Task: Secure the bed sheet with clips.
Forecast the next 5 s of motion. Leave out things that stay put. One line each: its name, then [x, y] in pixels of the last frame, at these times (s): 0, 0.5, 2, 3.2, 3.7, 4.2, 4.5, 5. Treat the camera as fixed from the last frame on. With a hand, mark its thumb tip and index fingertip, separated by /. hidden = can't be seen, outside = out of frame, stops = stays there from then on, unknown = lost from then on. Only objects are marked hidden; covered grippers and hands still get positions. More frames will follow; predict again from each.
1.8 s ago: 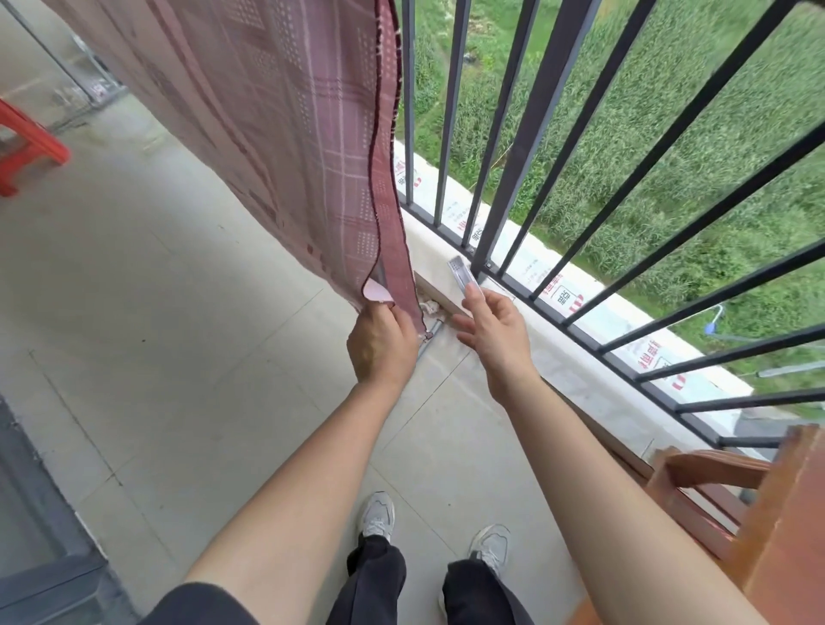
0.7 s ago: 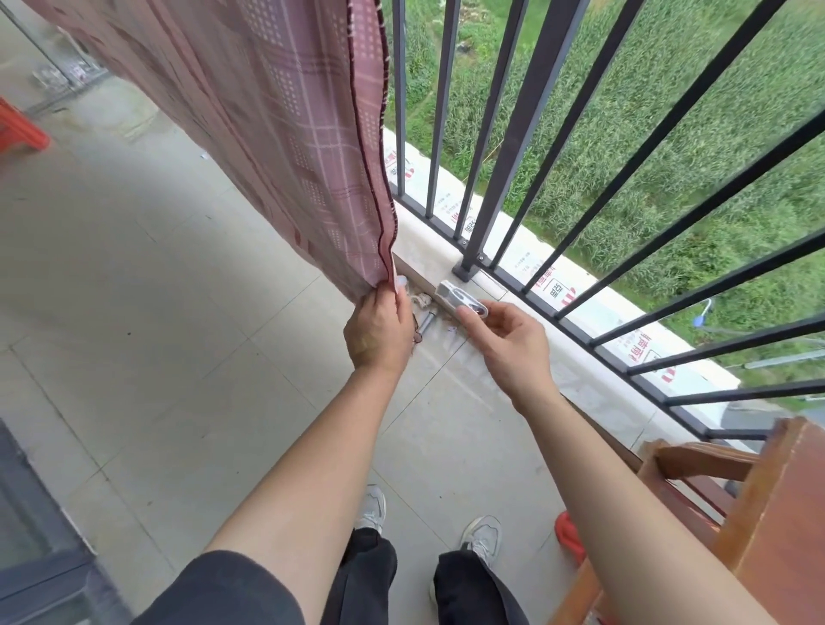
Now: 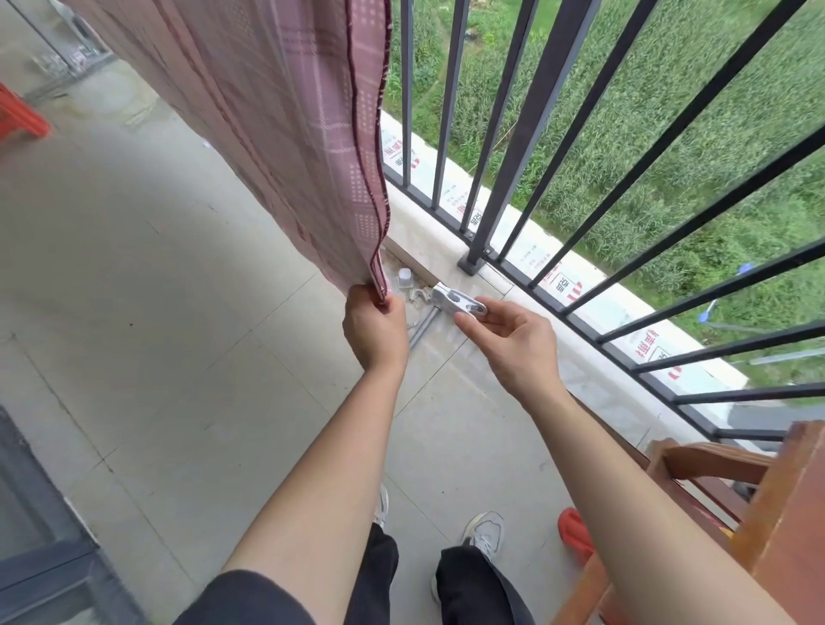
pink patterned bed sheet: [271, 110] [280, 113] hidden outside stops
gray plastic clip: [458, 302] [397, 306] hidden [388, 298] [388, 298] hidden hidden hidden
gray plastic clip: hidden hidden outside [680, 564] outside outside outside outside
left hand: [384, 297]/[381, 300] [384, 311]/[386, 305] outside [563, 512]/[560, 441] outside outside outside outside
right hand: [457, 315]/[470, 304] [407, 315]/[415, 304] outside [661, 571]/[673, 534] outside outside outside outside

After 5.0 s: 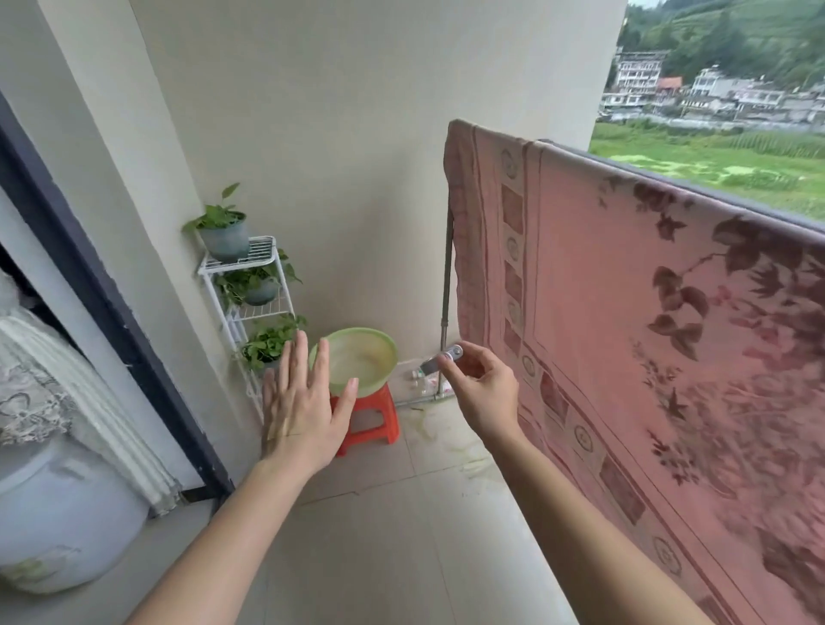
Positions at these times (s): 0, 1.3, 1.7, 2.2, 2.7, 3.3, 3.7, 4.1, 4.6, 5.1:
pink patterned bed sheet: [651, 354] [651, 354] [515, 219] [496, 190] [498, 198] [499, 200] [492, 205] [487, 210] [486, 211] hidden
gray plastic clip: [441, 361] [462, 230] [466, 238] [455, 239] [452, 231] [444, 192] [427, 157] [439, 170] [446, 179] [435, 170]
left hand: [350, 379]/[320, 341] [444, 217]/[431, 218] [461, 204]/[460, 206] [444, 204]/[447, 207] [451, 196]/[458, 206] [450, 199]/[458, 203] [449, 199]/[453, 200] [447, 199]/[452, 200] [447, 198]/[451, 201] [434, 214]/[438, 219]
right hand: [439, 358]/[452, 346] [463, 227]/[466, 227] [466, 233]/[472, 234] [456, 233]/[461, 234] [454, 226]/[459, 225] [444, 186]/[449, 186] [423, 153]/[428, 151] [433, 165]/[433, 165] [437, 177]/[445, 175] [439, 177]/[440, 171]

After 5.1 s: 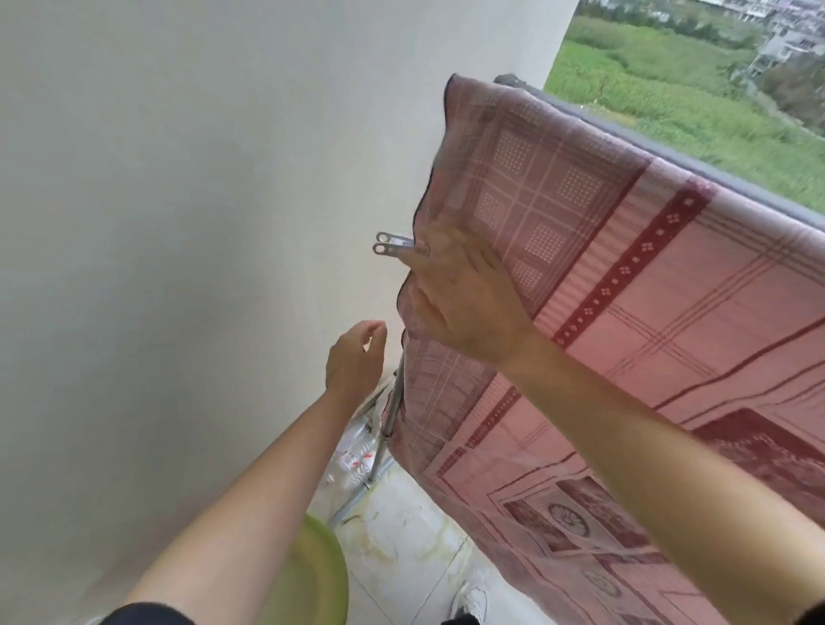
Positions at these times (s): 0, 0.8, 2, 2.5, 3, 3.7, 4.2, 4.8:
left hand: [382, 328]/[389, 331] outside unknown
right hand: [423, 277]/[413, 247] outside unknown

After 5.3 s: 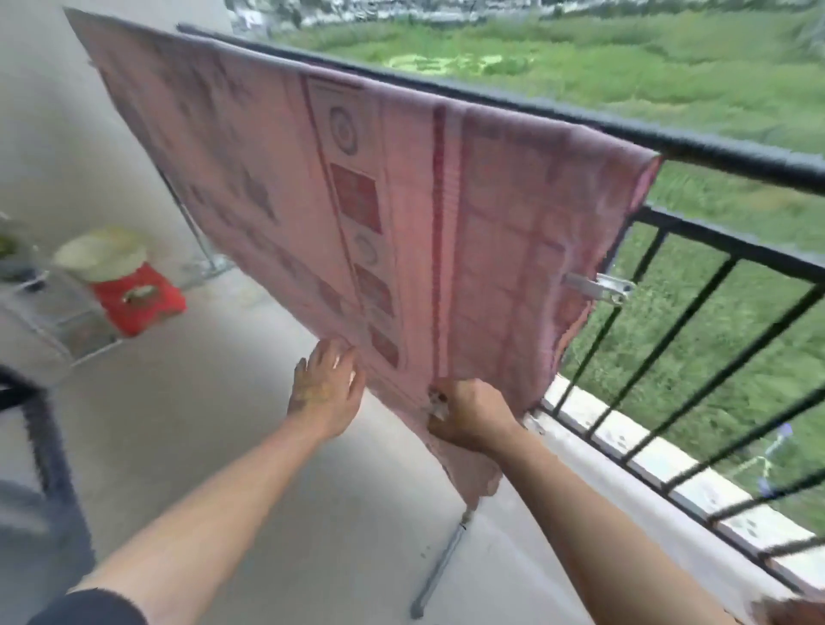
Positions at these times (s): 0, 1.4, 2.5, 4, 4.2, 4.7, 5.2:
pink patterned bed sheet: [380, 232] [380, 232] [380, 232] [150, 116] [146, 124] [166, 134] [152, 127]
gray plastic clip: [438, 406] [85, 191] [114, 127] [141, 154] [152, 157] [148, 157] [141, 152]
left hand: [361, 367]/[352, 354] [19, 199]/[8, 197] [87, 135]/[77, 131] [146, 175]/[149, 178] [145, 173]/[149, 178] [151, 134]/[167, 145] [148, 141]/[146, 148]
right hand: [430, 416]/[432, 394] [85, 198]/[91, 198] [115, 134]/[120, 134] [145, 164]/[151, 162] [156, 164]/[164, 164] [153, 164]/[161, 163] [147, 160]/[155, 159]

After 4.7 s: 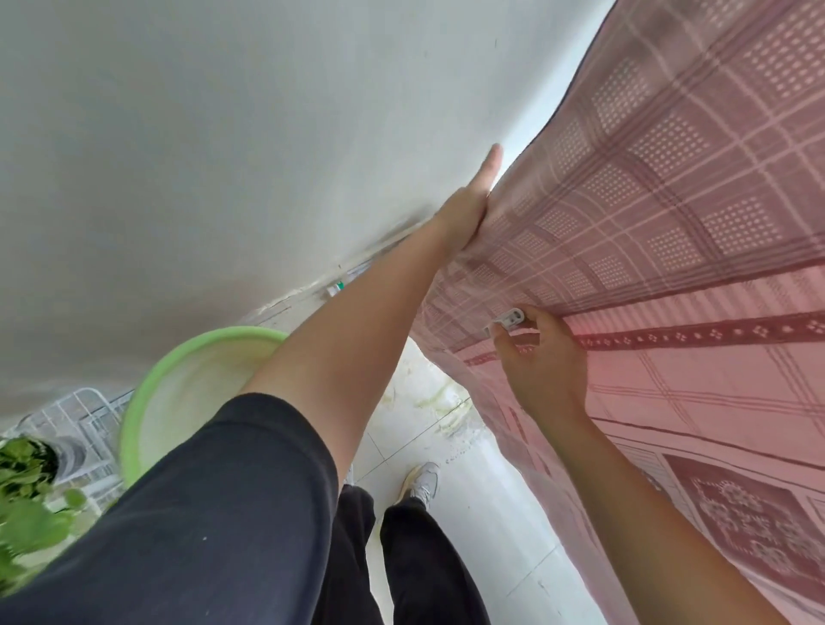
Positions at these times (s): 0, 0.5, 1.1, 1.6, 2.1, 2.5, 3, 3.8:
pink patterned bed sheet: [657, 283] [661, 281] [636, 319] [588, 339] [566, 326] [556, 323] [553, 323] [823, 267]
gray plastic clip: [508, 321] [505, 324] [478, 150] [428, 164] [393, 173] [421, 220] [420, 222] [461, 229]
left hand: [509, 148]/[530, 200] [456, 146]/[460, 203] [447, 163]/[465, 199] [454, 251]/[457, 268] [446, 240]/[448, 241] [447, 243]/[447, 241] [440, 246]/[439, 246] [312, 287]/[276, 239]
right hand: [498, 324]/[512, 309] [497, 326]/[511, 311] [473, 138]/[489, 127] unknown

